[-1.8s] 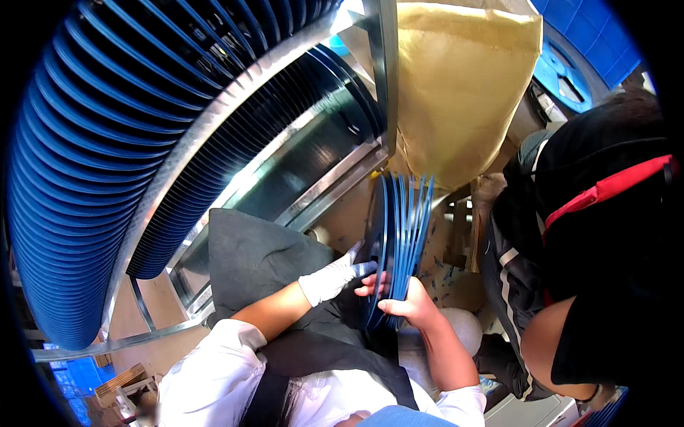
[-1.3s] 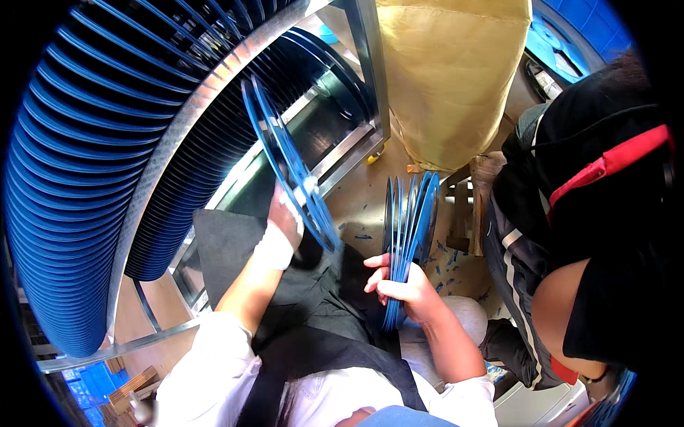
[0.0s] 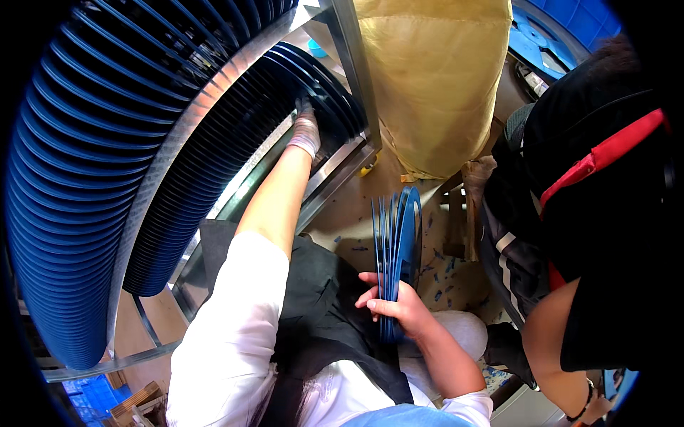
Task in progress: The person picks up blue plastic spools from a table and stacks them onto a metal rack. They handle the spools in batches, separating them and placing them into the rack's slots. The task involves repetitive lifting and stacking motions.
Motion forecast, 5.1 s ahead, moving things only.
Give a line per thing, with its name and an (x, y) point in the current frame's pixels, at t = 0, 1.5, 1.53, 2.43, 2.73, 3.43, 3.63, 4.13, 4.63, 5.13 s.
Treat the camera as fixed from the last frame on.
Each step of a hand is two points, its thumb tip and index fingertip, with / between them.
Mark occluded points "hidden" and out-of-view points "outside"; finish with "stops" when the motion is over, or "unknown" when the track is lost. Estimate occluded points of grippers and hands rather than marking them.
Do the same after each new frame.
stack of blue plastic spools: (398, 259) (378, 242) (377, 242) (390, 255) (384, 265) (420, 246) (419, 250) (394, 250) (466, 239) (485, 219)
small bunch of blue plastic spools: hidden hidden hidden (294, 228) (291, 226) (285, 223) (299, 224) (341, 239) (336, 226) (320, 216)
left hand: (300, 95)/(325, 103) (326, 215)/(328, 203) (326, 212)/(328, 200) (298, 241)/(333, 235) (286, 242)/(331, 232) (305, 244)/(323, 234) (318, 249)/(324, 231) (351, 287)/(377, 267) (314, 246)/(371, 242) (313, 239)/(357, 227)
right hand: (369, 302)/(365, 277) (442, 288)/(412, 271) (441, 287)/(411, 269) (372, 292)/(369, 267) (436, 287)/(400, 269) (503, 314)/(474, 301) (499, 320)/(471, 307) (348, 304)/(354, 286) (490, 283)/(477, 270) (534, 298)/(515, 269)

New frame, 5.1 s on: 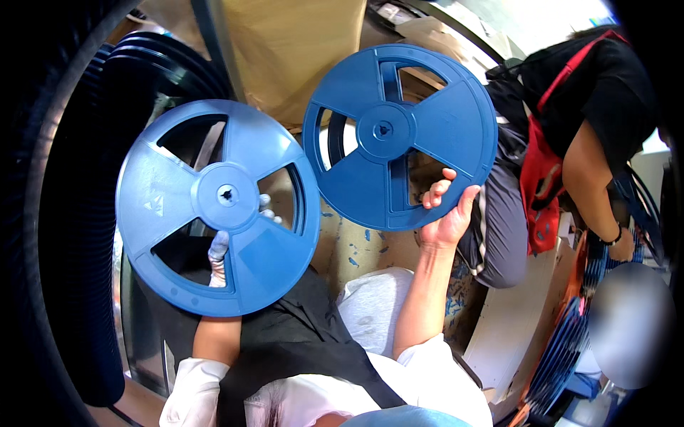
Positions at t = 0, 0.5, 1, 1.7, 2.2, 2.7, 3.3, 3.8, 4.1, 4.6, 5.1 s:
stack of blue plastic spools: (395, 136) (411, 152) (410, 151) (299, 184) (435, 159) (439, 155) (437, 154) (282, 213) (276, 218) (195, 132) (187, 92)
small bunch of blue plastic spools: (220, 205) (226, 203) (243, 193) (252, 200) (274, 195) (263, 200) (253, 202) (263, 221) (258, 227) (187, 185) (187, 178)
left hand: (225, 233)/(264, 199) (251, 228)/(258, 195) (277, 217)/(267, 189) (328, 220)/(315, 196) (268, 233)/(313, 207) (249, 241)/(290, 211) (265, 231)/(294, 207) (270, 245)/(293, 224) (265, 247)/(293, 227) (200, 176)/(236, 155) (246, 199)/(231, 172)
right hand: (480, 188)/(448, 170) (491, 203)/(462, 184) (496, 205)/(465, 185) (298, 292)/(306, 248) (484, 208)/(453, 187) (497, 217)/(471, 194) (501, 216)/(475, 193) (265, 329)/(267, 285) (269, 329)/(273, 282) (253, 180)/(240, 161) (217, 79)/(203, 86)

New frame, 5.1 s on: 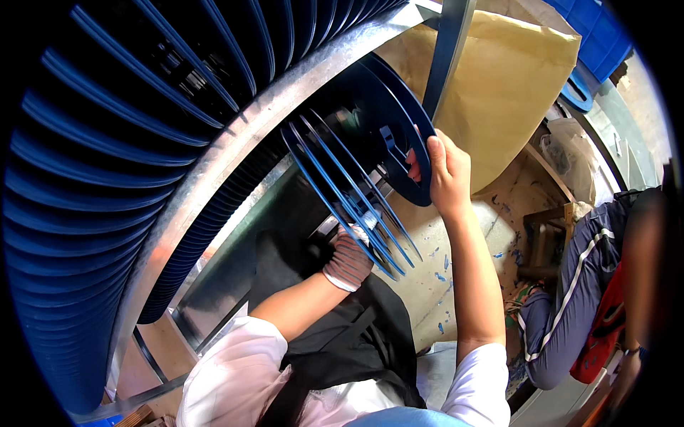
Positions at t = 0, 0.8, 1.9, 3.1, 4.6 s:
small bunch of blue plastic spools: (347, 194) (337, 179) (322, 191) (327, 206) (337, 126)
left hand: (392, 237)/(390, 209) (353, 193)/(383, 184) (380, 232)/(368, 217) (355, 196)/(366, 187) (332, 126)/(357, 122)
right hand: (431, 134)/(410, 131) (404, 195)/(397, 187) (362, 236)/(356, 211) (387, 174)/(390, 141) (394, 286)/(398, 268)

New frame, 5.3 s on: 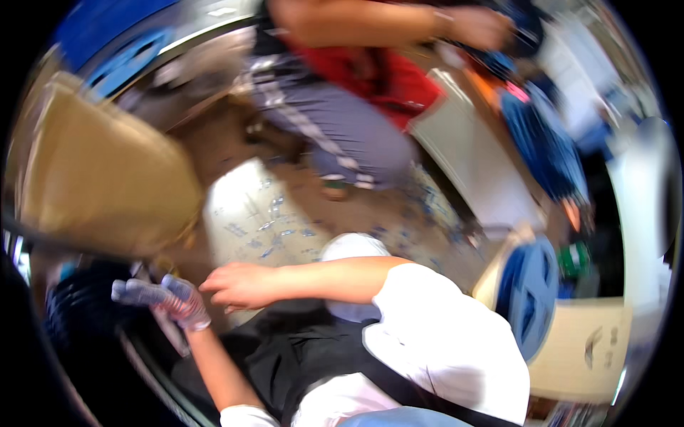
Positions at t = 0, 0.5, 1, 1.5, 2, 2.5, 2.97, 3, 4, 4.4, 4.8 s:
stack of blue plastic spools: (528, 297) (528, 297) (527, 327) (525, 328) (528, 324) (528, 320) (527, 320) (527, 321) (533, 315) (532, 329) (512, 308)
left hand: (170, 275)/(128, 282) (210, 238)/(186, 220) (235, 228)/(209, 207) (235, 226)/(209, 208) (231, 226)/(205, 208) (222, 225)/(196, 207) (216, 224)/(194, 208) (216, 224)/(193, 209) (218, 223)/(197, 207) (227, 222)/(206, 205) (238, 231)/(218, 214)
right hand: (232, 311)/(220, 300) (411, 274)/(424, 254) (509, 319)/(533, 321) (490, 348)/(530, 324) (502, 333)/(539, 303) (502, 321)/(538, 287) (508, 316)/(538, 284) (508, 317)/(539, 285) (500, 320)/(522, 284) (533, 325)/(550, 284) (562, 381)/(601, 307)

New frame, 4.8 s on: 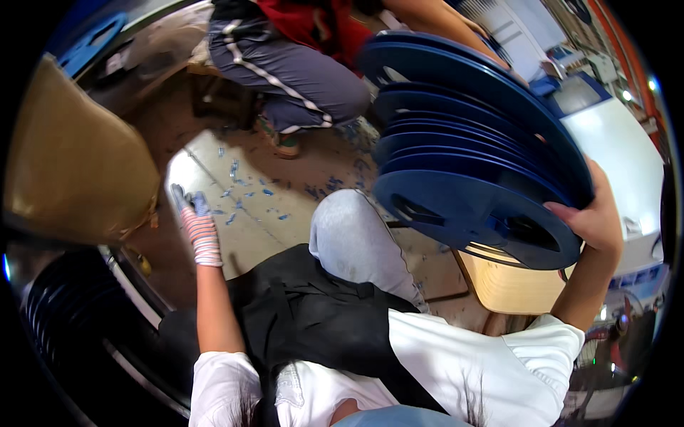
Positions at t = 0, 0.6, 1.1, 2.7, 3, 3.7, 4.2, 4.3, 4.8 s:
stack of blue plastic spools: (476, 149) (153, 204) (205, 239) (235, 151) (234, 141) (206, 166) (212, 186) (209, 192) (200, 183)
small bunch of blue plastic spools: hidden hidden hidden (159, 298) (159, 296) (200, 222) (187, 276) (198, 260) (199, 257)
left hand: (199, 194)/(176, 183) (129, 305)/(109, 297) (151, 321)/(125, 313) (179, 312)/(173, 262) (173, 313)/(177, 261) (229, 221)/(178, 232) (218, 257)/(200, 254) (221, 249)/(205, 244) (214, 244)/(205, 229)
right hand: (545, 211)/(547, 141) (185, 117)/(163, 75) (234, 178)/(222, 165) (267, 98)/(255, 100) (279, 80)/(261, 93) (233, 157)/(215, 138) (221, 170)/(204, 148) (217, 192)/(198, 156) (221, 194)/(198, 162)

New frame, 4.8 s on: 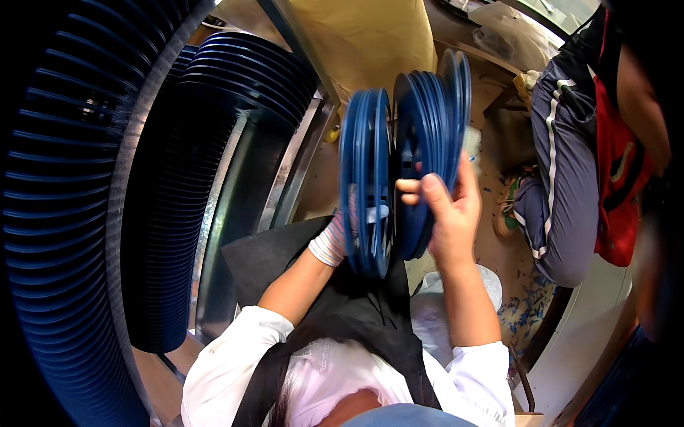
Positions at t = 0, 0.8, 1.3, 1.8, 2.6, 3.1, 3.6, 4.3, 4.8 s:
stack of blue plastic spools: (430, 152) (449, 159) (445, 157) (432, 160) (424, 160) (429, 160) (431, 131) (442, 131) (461, 136)
small bunch of blue plastic spools: (366, 181) (278, 216) (234, 157) (249, 120) (255, 111) (251, 105) hidden hidden hidden
left hand: (383, 191)/(394, 178) (286, 237)/(325, 213) (258, 162)/(254, 151) (264, 126)/(242, 119) (255, 114)/(247, 110) (246, 119)/(254, 113) (280, 145)/(263, 130) (379, 165)/(355, 136) (330, 198)/(351, 171)
right hand: (430, 176)/(448, 140) (500, 145)/(492, 133) (482, 140)/(481, 129) (468, 138)/(467, 128) (463, 135)/(461, 129) (467, 137)/(465, 130) (508, 142)/(491, 129) (530, 168)/(504, 145) (521, 162)/(504, 145)

